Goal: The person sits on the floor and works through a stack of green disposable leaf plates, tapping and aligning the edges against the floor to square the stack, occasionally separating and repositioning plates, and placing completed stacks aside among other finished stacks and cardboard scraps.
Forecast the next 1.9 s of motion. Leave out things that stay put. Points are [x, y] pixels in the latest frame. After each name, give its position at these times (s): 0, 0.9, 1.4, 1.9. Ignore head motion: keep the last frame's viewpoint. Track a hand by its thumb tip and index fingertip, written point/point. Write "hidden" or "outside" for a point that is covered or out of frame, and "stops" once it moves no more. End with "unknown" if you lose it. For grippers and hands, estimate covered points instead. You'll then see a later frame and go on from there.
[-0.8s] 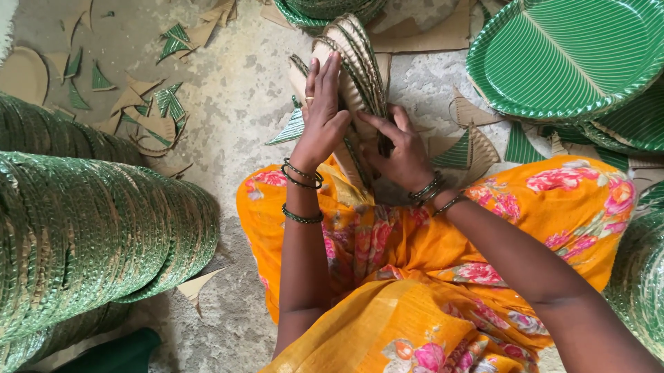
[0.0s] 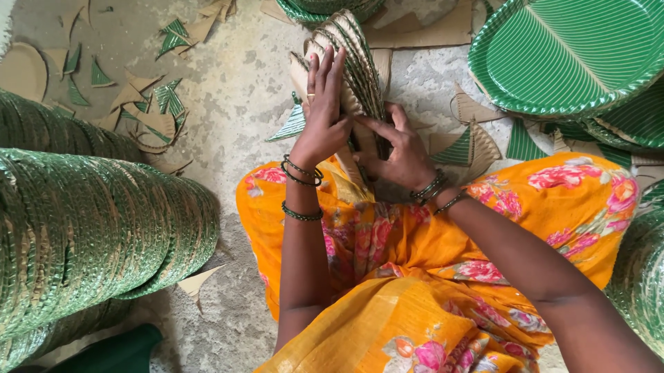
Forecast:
stack of leaf plates with tan undersides: [347, 91] [359, 78] [376, 47] [390, 34]
small stack of green leaf plates: [330, 4] [330, 4] [330, 4] outside
left hand: [344, 118]/[344, 51] [353, 122]/[323, 69] outside outside
right hand: [357, 158]/[360, 116] [393, 118]/[380, 96] [379, 96]/[408, 67] [393, 87]/[422, 63]

